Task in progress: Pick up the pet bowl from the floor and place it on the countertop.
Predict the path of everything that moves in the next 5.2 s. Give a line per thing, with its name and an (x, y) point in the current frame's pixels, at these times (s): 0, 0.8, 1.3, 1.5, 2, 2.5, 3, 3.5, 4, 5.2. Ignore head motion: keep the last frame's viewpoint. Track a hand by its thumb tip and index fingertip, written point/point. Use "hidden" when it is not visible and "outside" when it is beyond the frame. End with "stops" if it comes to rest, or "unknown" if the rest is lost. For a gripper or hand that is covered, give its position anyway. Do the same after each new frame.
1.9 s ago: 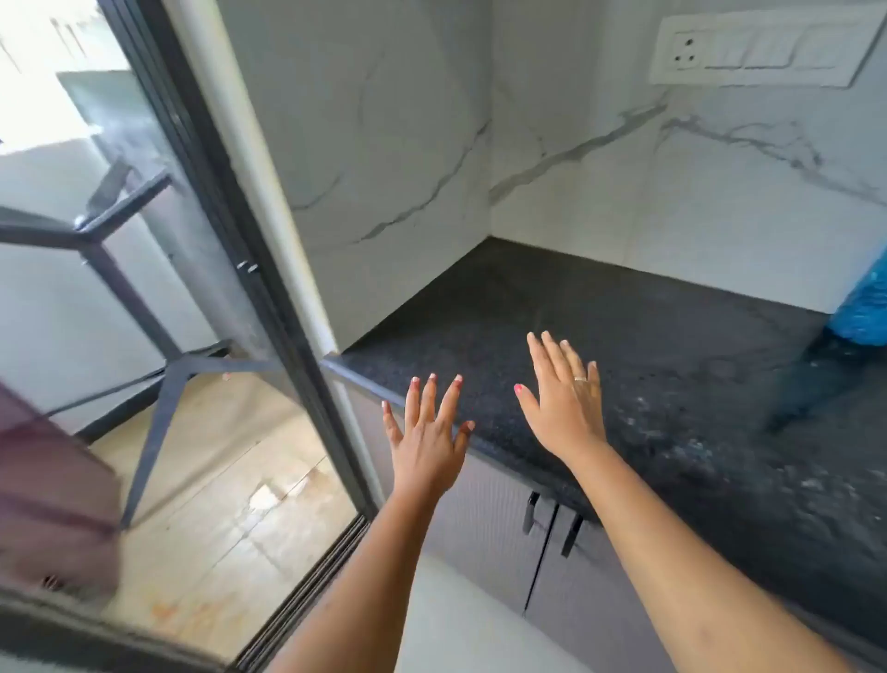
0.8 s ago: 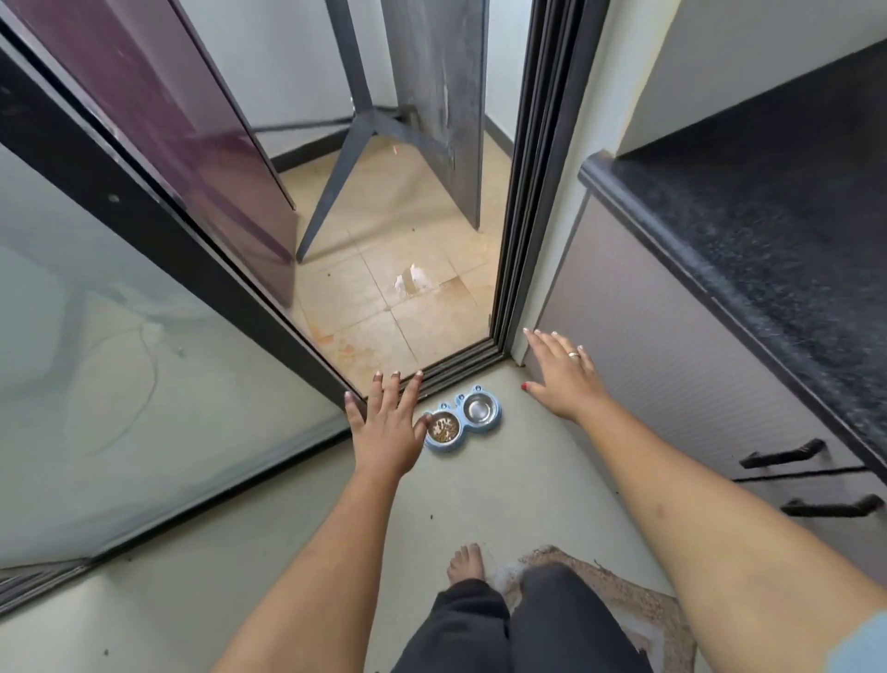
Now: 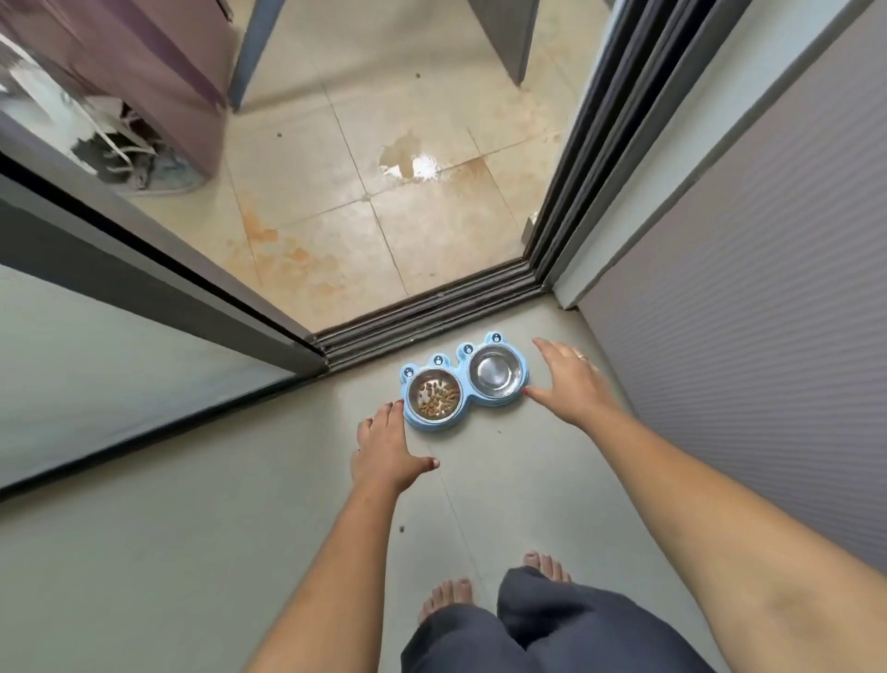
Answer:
light blue double pet bowl: (464, 383) (460, 379) (473, 344) (532, 300) hidden hidden hidden hidden hidden hidden
left hand: (437, 454)/(394, 396) (456, 413)/(403, 365) (455, 390)/(382, 309) (491, 380)/(369, 224) unknown
right hand: (523, 389)/(538, 335) (484, 403)/(503, 339) (503, 389)/(558, 295) (578, 389)/(690, 221) unknown

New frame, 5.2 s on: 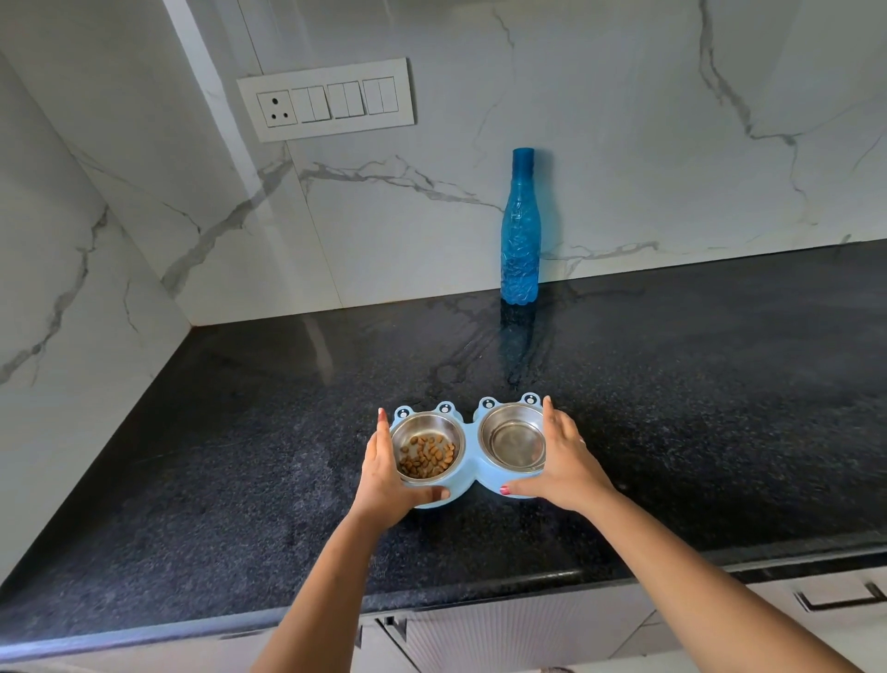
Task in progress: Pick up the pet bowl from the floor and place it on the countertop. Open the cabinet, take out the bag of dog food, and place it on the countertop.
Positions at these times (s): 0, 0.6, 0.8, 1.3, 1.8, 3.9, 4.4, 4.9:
light blue double pet bowl: (470, 450) (453, 481) stops
left hand: (452, 489)/(380, 409) (433, 267)/(374, 198) outside outside outside unknown
right hand: (502, 485)/(551, 391) (450, 284)/(487, 156) outside outside outside unknown

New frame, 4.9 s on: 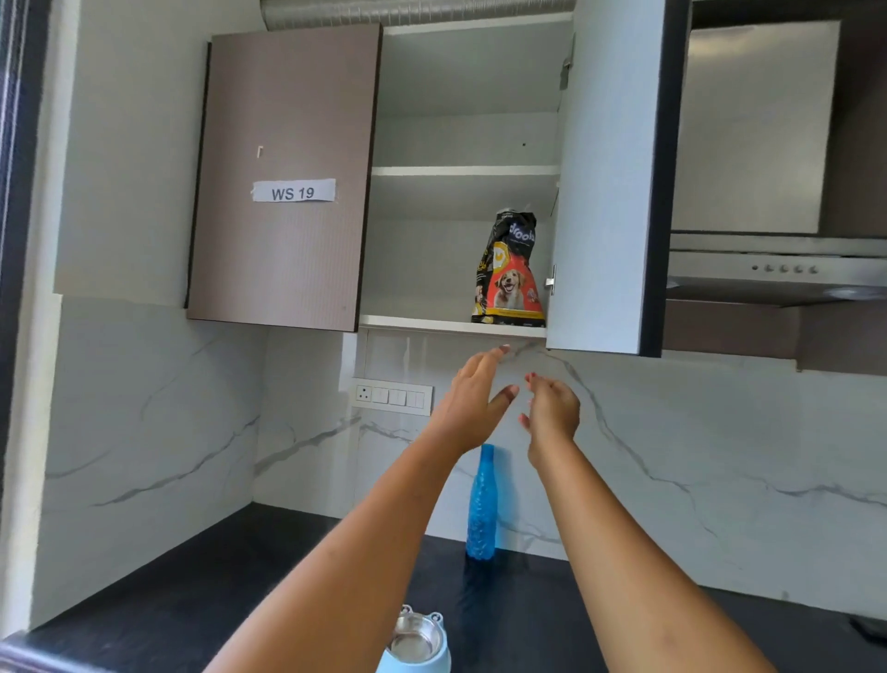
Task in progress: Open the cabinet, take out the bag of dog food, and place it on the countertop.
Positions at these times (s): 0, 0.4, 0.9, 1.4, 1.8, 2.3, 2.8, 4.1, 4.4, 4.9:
red and black dog food bag: (509, 272) (509, 272) (509, 272) (505, 273) (510, 271) (502, 268) (501, 264) (245, 325) (185, 398) (140, 521)
left hand: (516, 384)/(504, 343) (471, 368)/(451, 334) (461, 316)/(444, 287) (483, 286)/(456, 282) (501, 302)/(482, 304) (479, 273)/(474, 302) (490, 288)/(470, 285) (232, 369)/(246, 346) (172, 431)/(184, 408) (133, 561)/(133, 530)
right hand: (532, 374)/(521, 378) (500, 353)/(496, 354) (474, 311)/(484, 299) (520, 276)/(524, 281) (534, 273)/(533, 290) (530, 264)/(537, 287) (533, 268)/(523, 284) (314, 329)/(317, 343) (268, 403)/(255, 421) (224, 520)/(210, 532)

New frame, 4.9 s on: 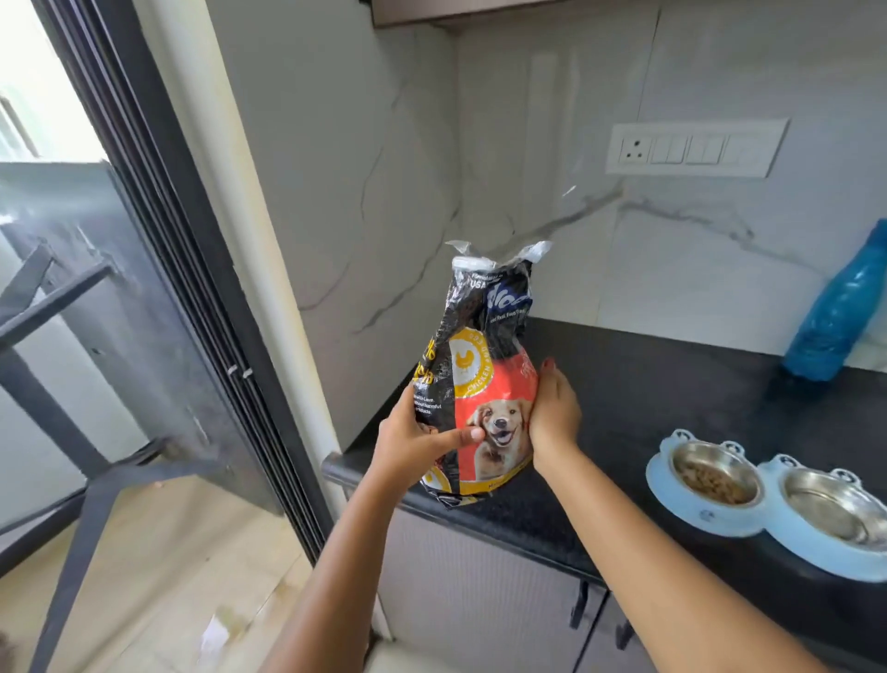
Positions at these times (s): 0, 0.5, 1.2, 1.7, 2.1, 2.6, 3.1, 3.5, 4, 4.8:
red and black dog food bag: (475, 384) (423, 392) (396, 375) (406, 379) (469, 415) stops
left hand: (488, 437)/(449, 385) (439, 430)/(402, 396) (406, 406)/(377, 379) (445, 420)/(389, 388) (717, 403)/(681, 355) unknown
right hand: (548, 364)/(523, 376) (474, 366)/(455, 378) (436, 355)/(440, 358) (477, 382)/(483, 367) (763, 362)/(749, 331) unknown

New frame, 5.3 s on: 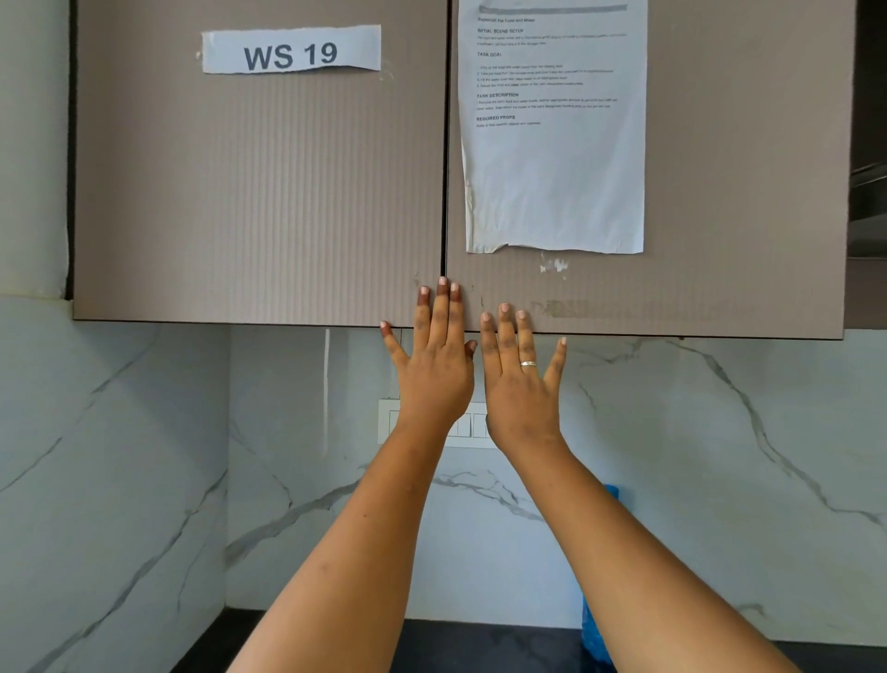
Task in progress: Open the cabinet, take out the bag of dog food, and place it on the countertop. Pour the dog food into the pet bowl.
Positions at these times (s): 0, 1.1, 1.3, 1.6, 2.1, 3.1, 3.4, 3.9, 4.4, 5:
left hand: (463, 335)/(446, 285) outside outside outside outside outside outside outside outside outside
right hand: (498, 383)/(496, 308) outside outside outside outside outside outside outside outside outside

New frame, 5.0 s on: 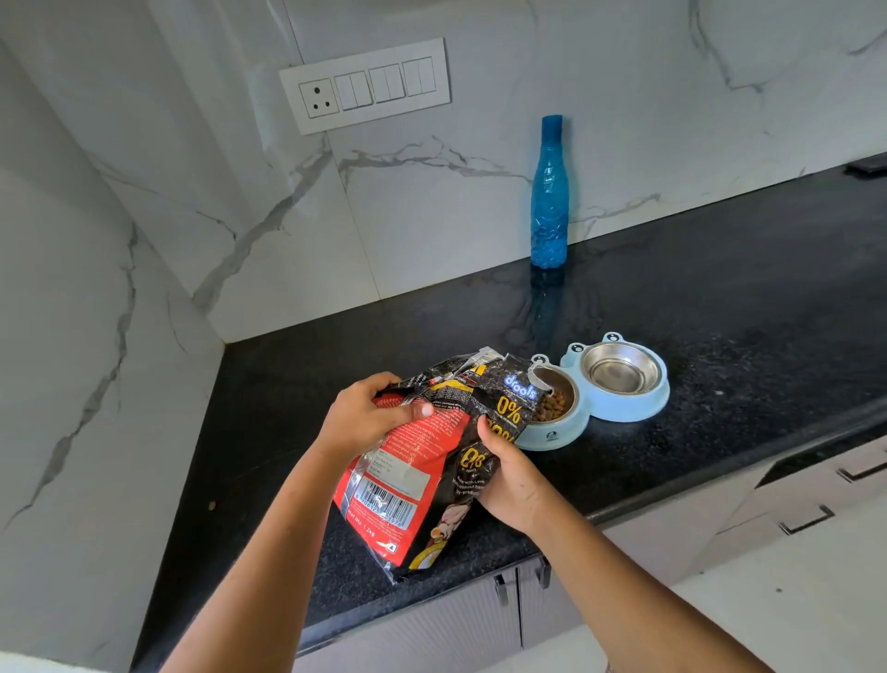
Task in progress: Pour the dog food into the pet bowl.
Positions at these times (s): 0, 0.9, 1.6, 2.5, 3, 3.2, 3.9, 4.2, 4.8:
red and black dog food bag: (430, 459) (454, 467) (448, 468) (450, 471) (448, 469) (450, 471) stops
left hand: (431, 402)/(407, 385) (483, 422)/(461, 395) (469, 418)/(465, 395) (473, 411)/(478, 394) (477, 407)/(478, 398) (481, 406)/(479, 399) (486, 409)/(482, 398) (483, 412)/(487, 398) (482, 411)/(489, 401)
right hand: (473, 417)/(448, 417) (488, 430)/(468, 429) (478, 416)/(478, 410) (480, 417)/(466, 416) (488, 405)/(474, 410) (488, 405)/(487, 411) (510, 408)/(487, 416) (499, 418)/(493, 413) (492, 410)/(497, 412)

